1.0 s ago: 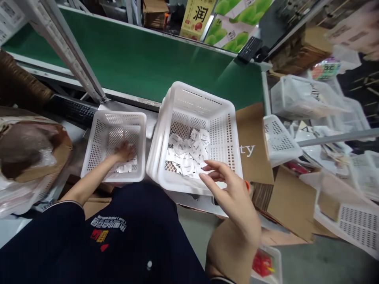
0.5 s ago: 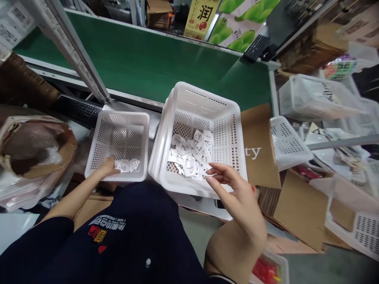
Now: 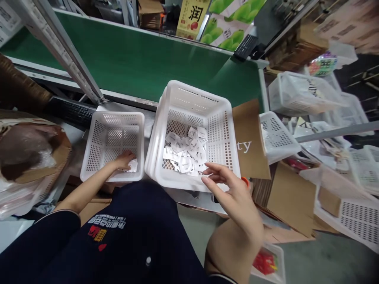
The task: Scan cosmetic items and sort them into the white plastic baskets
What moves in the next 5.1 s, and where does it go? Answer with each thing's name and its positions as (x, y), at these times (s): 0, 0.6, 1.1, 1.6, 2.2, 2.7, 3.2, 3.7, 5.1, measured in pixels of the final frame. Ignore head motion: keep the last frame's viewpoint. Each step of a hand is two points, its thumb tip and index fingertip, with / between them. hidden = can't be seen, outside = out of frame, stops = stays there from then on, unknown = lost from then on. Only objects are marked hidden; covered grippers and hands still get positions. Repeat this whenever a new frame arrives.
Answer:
bunch of white sachets: (130, 165) (126, 163) (159, 152) (156, 157) (156, 166) (154, 168) (152, 168) (152, 164) (143, 149)
left hand: (129, 169)/(134, 160) (124, 166)/(127, 159) (169, 161)/(158, 152) (160, 158)/(157, 151) (164, 162)/(161, 154) (160, 163)/(158, 155) (159, 162)/(158, 155) (149, 155)/(153, 156) (151, 149)/(146, 145)
right hand: (203, 176)/(203, 166) (192, 173)/(193, 163) (169, 146)/(175, 156) (202, 140)/(200, 144) (173, 159)/(185, 137) (191, 147)/(190, 150) (186, 148)/(186, 148) (157, 165)/(160, 154) (173, 155)/(171, 157)

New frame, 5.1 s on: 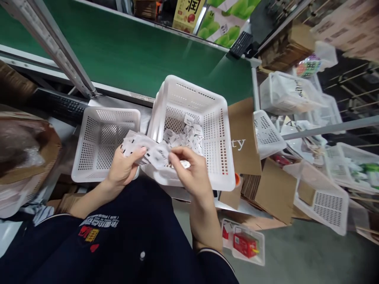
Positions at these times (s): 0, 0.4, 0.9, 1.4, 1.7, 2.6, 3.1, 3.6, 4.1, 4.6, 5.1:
bunch of white sachets: (141, 148) (142, 149) (143, 151) (141, 151) (140, 152) (138, 152) (143, 156) (143, 151) (145, 149) (143, 147) (138, 146)
left hand: (150, 147)/(145, 143) (158, 158)/(150, 147) (159, 159)/(150, 154) unknown
right hand: (173, 153)/(170, 156) (159, 155)/(164, 159) (162, 158)/(170, 158) (180, 159)/(177, 153) (163, 160)/(170, 160) (165, 161)/(166, 167) (165, 161)/(169, 168) (155, 160)/(160, 165) (155, 162)/(163, 165) (162, 158)/(168, 155) (167, 155)/(172, 150)

